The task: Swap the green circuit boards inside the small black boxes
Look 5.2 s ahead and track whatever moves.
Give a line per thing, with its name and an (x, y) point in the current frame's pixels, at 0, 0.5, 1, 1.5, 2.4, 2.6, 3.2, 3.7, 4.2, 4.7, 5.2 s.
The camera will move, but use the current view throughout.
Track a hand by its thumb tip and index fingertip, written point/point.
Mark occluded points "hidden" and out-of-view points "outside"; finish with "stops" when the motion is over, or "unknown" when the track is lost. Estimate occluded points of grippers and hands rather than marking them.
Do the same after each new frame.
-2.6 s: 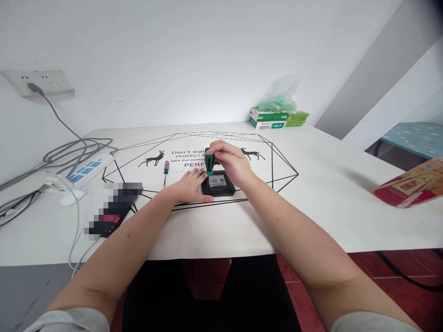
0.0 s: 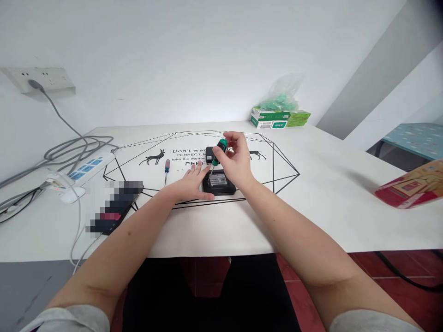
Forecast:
green and black screwdriver: (218, 155) (226, 152) (236, 150) (243, 166) stops
small red and blue screwdriver: (167, 171) (167, 171) (170, 168) (172, 166) (183, 156) (183, 155) (178, 161) (184, 157) (180, 161) stops
black box cover with label and metal plate: (219, 183) (219, 183) (219, 183) (219, 183) (210, 180) stops
black box shell: (220, 190) (220, 190) (220, 190) (220, 190) (209, 188) stops
left hand: (216, 197)/(210, 167) (197, 170)/(200, 174) (179, 166)/(180, 164) (177, 157)/(176, 161) (189, 153)/(179, 149) (189, 153)/(181, 148) (186, 160)/(171, 149) (191, 159)/(176, 138) (188, 160)/(173, 145) (190, 164)/(177, 153) (186, 160)/(173, 150)
right hand: (215, 148)/(223, 136) (228, 142)/(238, 136) (238, 139)/(247, 135) (239, 161)/(241, 155) (210, 201)/(200, 171) (210, 200)/(200, 171) (210, 200)/(200, 171) (209, 199)/(200, 170) (210, 200)/(200, 171) (215, 200)/(199, 174) (213, 198)/(201, 170)

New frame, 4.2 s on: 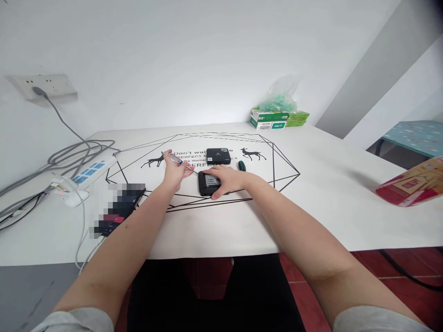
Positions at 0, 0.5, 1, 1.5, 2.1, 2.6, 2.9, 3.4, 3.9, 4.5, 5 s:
small red and blue screwdriver: (181, 163) (183, 167) (181, 166) (181, 164) (181, 165) (184, 168) (183, 169) (175, 171) (168, 174) stops
black box cover with label and metal plate: (212, 183) (211, 184) (212, 181) (212, 181) (212, 181) (212, 183) (212, 183) (209, 182) (211, 177) (217, 172) (218, 207)
black box shell: (210, 190) (210, 192) (211, 189) (211, 190) (211, 190) (211, 191) (211, 191) (207, 189) (209, 185) (207, 181) (209, 181)
left hand: (189, 162)/(174, 148) (191, 166)/(178, 155) (187, 162)/(174, 152) (187, 162)/(172, 153) (189, 163)/(174, 153) (191, 169)/(181, 157) (187, 167)/(176, 155) (184, 171)/(177, 160) (207, 195)/(207, 164) (204, 185)/(202, 181) (197, 187)/(202, 182)
right hand: (211, 201)/(201, 172) (216, 202)/(200, 176) (214, 199)/(202, 171) (213, 200)/(202, 171) (214, 200)/(201, 171) (217, 200)/(200, 174) (216, 201)/(202, 173) (206, 196)/(198, 173) (207, 189)/(201, 168) (221, 155)/(209, 155) (222, 196)/(225, 192)

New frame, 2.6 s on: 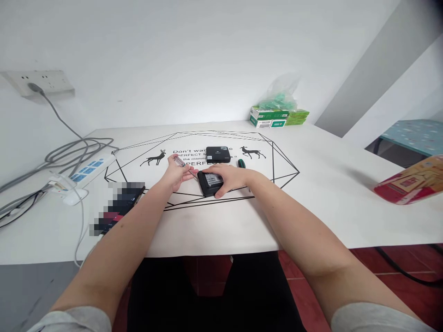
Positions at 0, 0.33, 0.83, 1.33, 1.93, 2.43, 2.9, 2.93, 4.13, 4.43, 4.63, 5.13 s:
small red and blue screwdriver: (184, 166) (182, 167) (175, 170) (167, 173) stops
black box cover with label and metal plate: (212, 182) (212, 182) (209, 181) (211, 175) (218, 170) (219, 205) stops
black box shell: (210, 190) (211, 190) (207, 187) (209, 183) (206, 180) (209, 179) stops
green circuit board: hidden hidden hidden hidden (206, 173) (208, 174) (208, 175) (208, 174) (209, 177) (211, 176) (206, 171) (212, 166)
left hand: (190, 168)/(180, 156) (187, 166)/(176, 153) (184, 170)/(177, 158) (207, 193)/(207, 163) (204, 184)/(202, 179) (197, 185)/(201, 180) (203, 181)/(204, 172) (203, 181)/(204, 172) (203, 183)/(202, 160) (205, 182)/(203, 157) (205, 175)/(204, 161) (205, 172)/(201, 170)
right hand: (216, 198)/(200, 173) (216, 199)/(201, 171) (206, 194)/(197, 171) (207, 187)/(201, 166) (222, 153)/(209, 153) (222, 195)/(225, 191) (223, 192)/(222, 191) (223, 192)/(222, 190) (204, 175)/(199, 174) (203, 173)/(201, 173) (204, 170)/(200, 171) (221, 161)/(222, 158)

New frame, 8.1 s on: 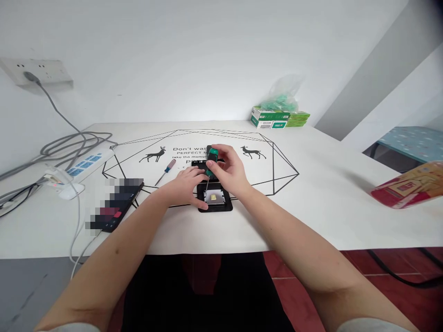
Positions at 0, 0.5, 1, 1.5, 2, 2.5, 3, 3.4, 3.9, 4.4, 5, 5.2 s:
left hand: (208, 209)/(211, 182) (210, 209)/(212, 179) (211, 213)/(214, 178) (210, 209)/(212, 179) (210, 208)/(200, 195) (210, 208)/(201, 196) (209, 207)/(201, 195) (210, 209)/(200, 194) (207, 210)/(202, 192) (207, 210)/(208, 184) (207, 210)/(209, 179) (207, 209)/(210, 179)
right hand: (207, 163)/(209, 149) (204, 164)/(207, 150) (204, 161)/(203, 154) (218, 153)/(210, 153) (213, 156)/(215, 151) (214, 155)/(210, 152) (208, 163)/(215, 153) (218, 154)/(207, 150) (209, 164)/(207, 151) (209, 163)/(207, 152) (219, 159)/(206, 152) (207, 165)/(210, 153)

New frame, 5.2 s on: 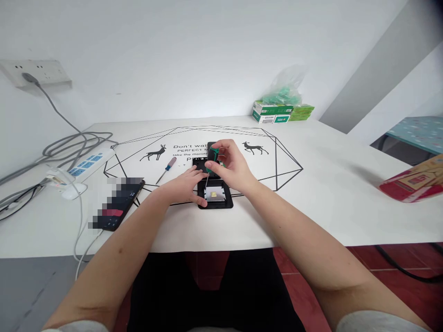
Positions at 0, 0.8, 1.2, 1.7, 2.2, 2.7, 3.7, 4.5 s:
green and black screwdriver: (210, 166) (208, 162) (213, 163) (212, 163) (214, 162) (222, 152) (222, 154) (210, 167)
left hand: (209, 207)/(211, 176) (209, 205)/(208, 175) (209, 206)/(208, 175) (208, 205)/(208, 174) (207, 204)/(209, 175) (205, 187)/(205, 181) (199, 176)/(198, 170) (209, 207)/(204, 193)
right hand: (208, 162)/(211, 149) (212, 157)/(207, 145) (214, 160)/(212, 143) (215, 162)/(210, 146) (212, 160)/(215, 145) (220, 146)/(231, 130) (221, 147)/(229, 133) (206, 166)/(206, 151)

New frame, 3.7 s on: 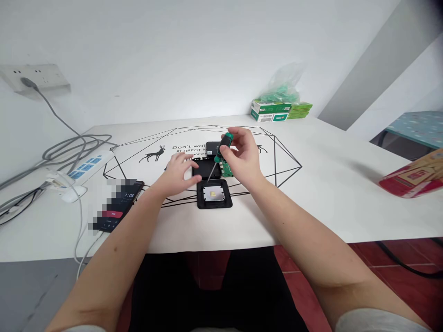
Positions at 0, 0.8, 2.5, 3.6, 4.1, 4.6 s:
green and black screwdriver: (220, 154) (208, 167) (205, 174) (208, 171) stops
left hand: (198, 176)/(197, 170) (209, 207)/(203, 193) unknown
right hand: (219, 147)/(227, 132) (205, 166)/(204, 151) (207, 166)/(203, 160) (203, 168)/(208, 156) (211, 162)/(201, 156) (203, 168)/(207, 155)

